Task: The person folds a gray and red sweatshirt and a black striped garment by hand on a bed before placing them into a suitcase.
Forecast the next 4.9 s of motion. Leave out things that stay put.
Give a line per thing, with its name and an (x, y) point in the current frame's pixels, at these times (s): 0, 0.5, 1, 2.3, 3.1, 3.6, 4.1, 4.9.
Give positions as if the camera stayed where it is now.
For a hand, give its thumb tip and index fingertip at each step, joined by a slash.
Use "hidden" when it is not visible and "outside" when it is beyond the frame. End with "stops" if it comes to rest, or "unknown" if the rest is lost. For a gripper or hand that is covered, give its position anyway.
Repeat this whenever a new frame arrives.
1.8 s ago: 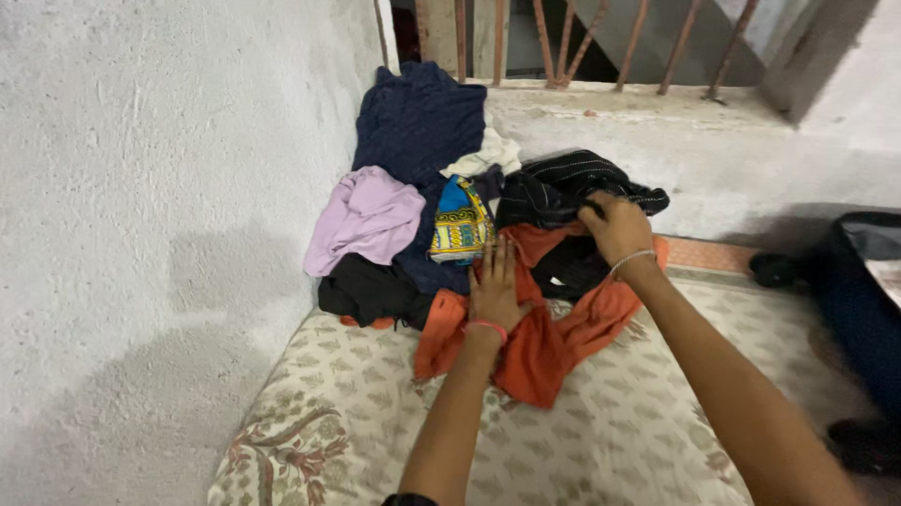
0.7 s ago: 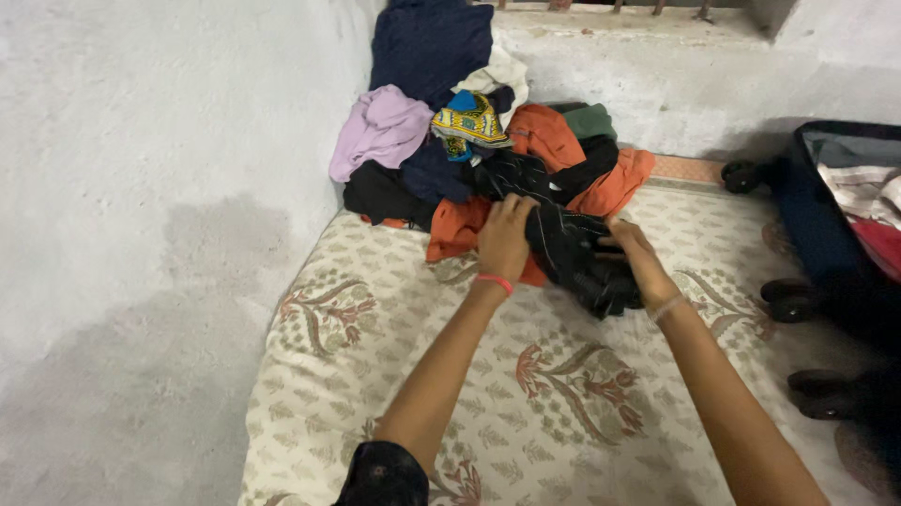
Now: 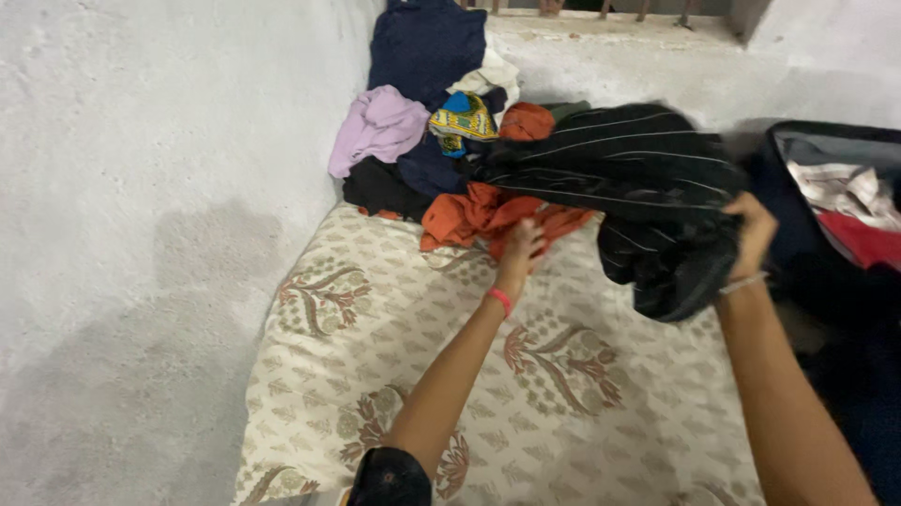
black striped garment: (641, 190) (665, 245) (581, 246) (570, 256) (517, 196) (495, 197) (511, 215) (483, 214)
left hand: (533, 230)/(533, 215) (581, 193)/(571, 170) (461, 235)/(467, 232) (551, 315)/(558, 247) (471, 135)/(459, 104) (607, 249)/(604, 246) (585, 304)/(571, 301) (685, 223)/(695, 216)
right hand: (726, 198)/(718, 198) (763, 252)/(761, 258) (649, 288)/(658, 251) (682, 281)/(738, 253) (730, 216)/(734, 190) (681, 281)/(690, 256) (676, 300)/(680, 281) (700, 299)/(721, 264)

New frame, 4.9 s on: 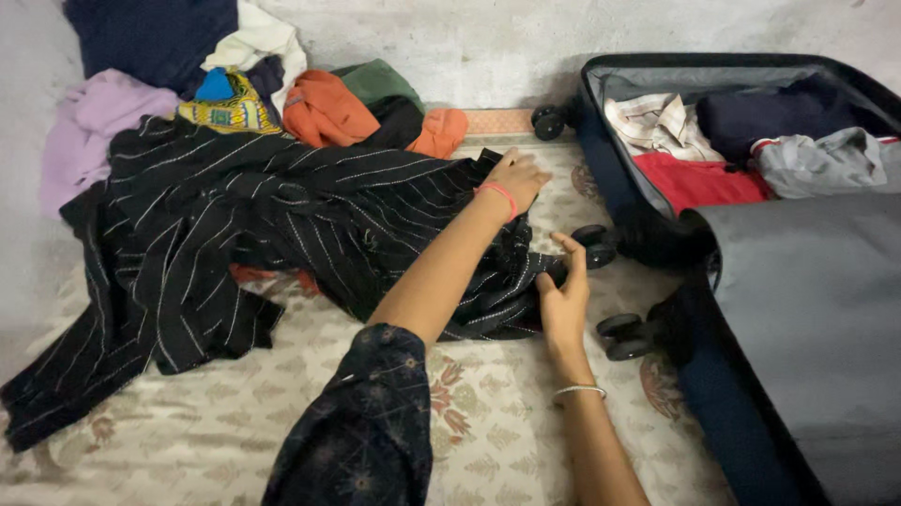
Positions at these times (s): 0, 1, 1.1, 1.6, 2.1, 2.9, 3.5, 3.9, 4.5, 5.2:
black striped garment: (296, 225) (329, 239) (339, 239) (303, 228) (292, 227) (303, 235) (296, 244) (277, 236) (289, 239) (265, 251)
left hand: (530, 185)/(540, 175) (379, 141)/(371, 125) (395, 152)/(382, 132) (554, 206)/(552, 190) (550, 248)/(553, 230) (397, 184)/(417, 171) (401, 262)/(417, 272) (376, 303)/(376, 284) (374, 319)/(359, 311) (411, 257)/(414, 251)
right hand: (544, 279)/(557, 237) (571, 267)/(580, 258) (566, 271)/(568, 258) (546, 272)/(551, 246) (556, 264)/(573, 235) (627, 266)/(642, 255) (623, 263)/(636, 254) (609, 260)/(620, 250) (624, 178)/(623, 173) (526, 252)/(545, 218)

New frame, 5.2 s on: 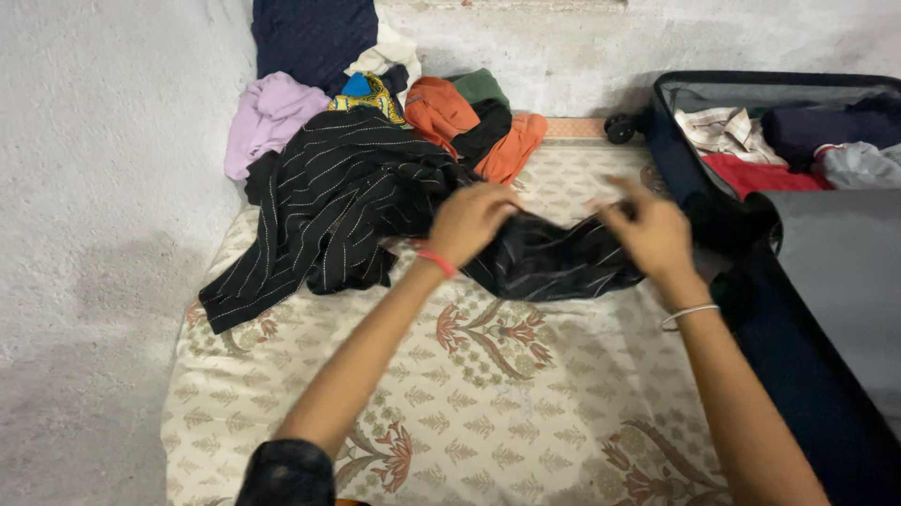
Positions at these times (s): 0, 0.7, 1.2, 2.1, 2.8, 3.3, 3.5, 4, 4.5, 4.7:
black striped garment: (401, 197) (431, 213) (442, 218) (457, 215) (445, 228) (465, 230) (476, 229) (468, 236) (474, 236) (477, 239)
left hand: (509, 207)/(512, 203) (364, 246)/(388, 223) (366, 266)/(389, 243) (460, 240)/(475, 230) (468, 288)/(460, 275) (427, 246)/(413, 241) (412, 223)/(405, 215) (405, 192)/(404, 190) (425, 197)/(423, 196) (423, 217)/(421, 206)
right hand: (600, 208)/(615, 186) (627, 232)/(625, 236) (628, 232)/(632, 233) (632, 238)/(636, 232) (637, 237)/(640, 232) (647, 190)/(645, 181) (655, 201)/(651, 197) (648, 219)/(649, 209) (637, 205)/(635, 201) (639, 208)/(638, 204)

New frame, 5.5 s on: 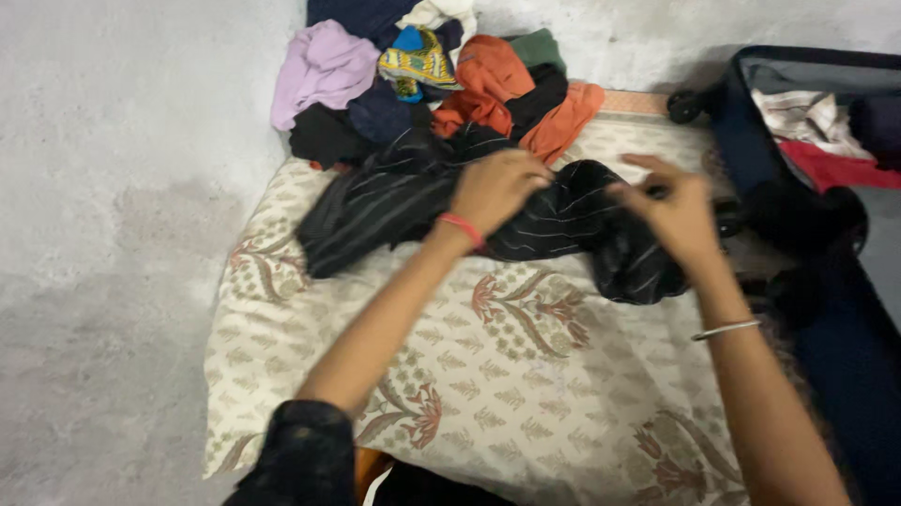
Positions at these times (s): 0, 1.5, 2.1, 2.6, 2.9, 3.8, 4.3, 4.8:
black striped garment: (500, 211) (550, 229) (547, 227) (560, 184) (580, 106) (551, 214) (583, 215) (580, 216)
left hand: (541, 179)/(540, 177) (466, 207)/(462, 180) (421, 158)/(425, 152) (400, 94)/(402, 73) (389, 60)/(387, 45) (505, 98)/(484, 47) (640, 198)/(658, 131) (647, 237)/(662, 173)
right hand: (620, 196)/(628, 174) (629, 204)/(644, 201) (631, 206)/(644, 205) (667, 130)/(676, 131) (701, 83)/(715, 84) (530, 243)/(536, 221) (746, 132)/(734, 120) (720, 120)/(683, 152)

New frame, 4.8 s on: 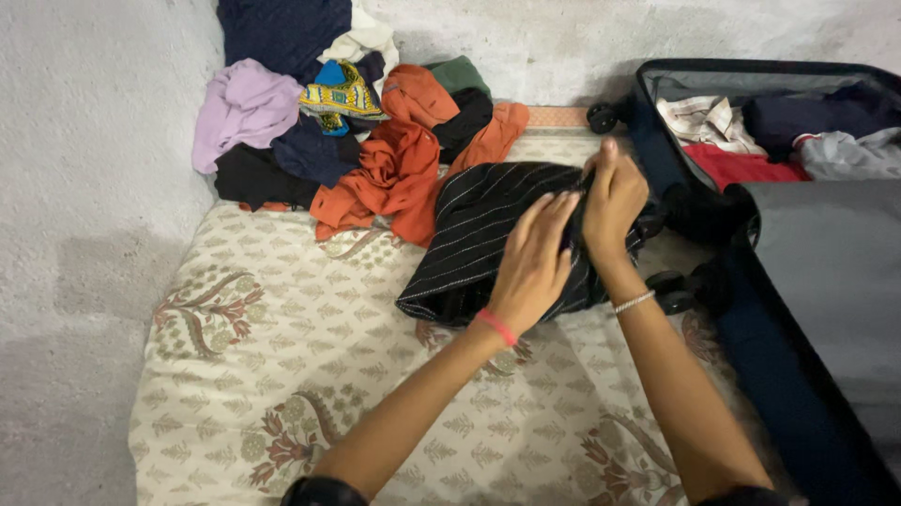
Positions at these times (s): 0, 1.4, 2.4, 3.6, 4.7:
black striped garment: (507, 239) (558, 226) (481, 233) (489, 294) (474, 303)
left hand: (568, 254)/(570, 195) (347, 210)/(343, 200) (301, 250)/(302, 241) (365, 214)/(360, 201) (481, 287)/(482, 253)
right hand: (618, 142)/(594, 171) (770, 128)/(725, 156) (700, 178)/(670, 203) (471, 279)/(473, 238) (554, 289)/(551, 271)

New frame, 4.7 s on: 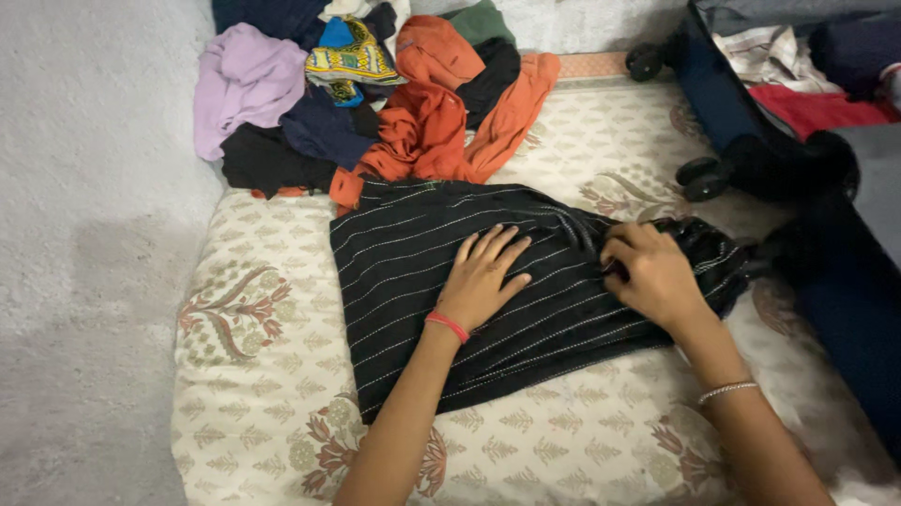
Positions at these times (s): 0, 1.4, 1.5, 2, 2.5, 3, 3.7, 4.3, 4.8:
black striped garment: (521, 295) (532, 284) (527, 284) (531, 282) (627, 241) (641, 242) (640, 240) (624, 258) (567, 240)
left hand: (529, 278)/(526, 238) (528, 276)/(525, 237) (511, 263)/(506, 231) (383, 274)/(350, 255) (655, 149)/(629, 129) (698, 276)/(687, 231) (629, 271)/(605, 225) (547, 225)/(503, 207) (491, 187)/(485, 193)
right hand: (613, 276)/(609, 256) (665, 193)/(659, 161) (646, 194)/(644, 163) (434, 266)/(449, 223) (727, 157)/(644, 133) (721, 203)/(719, 163) (509, 172)/(518, 163) (642, 166)/(662, 149) (616, 193)/(650, 176)

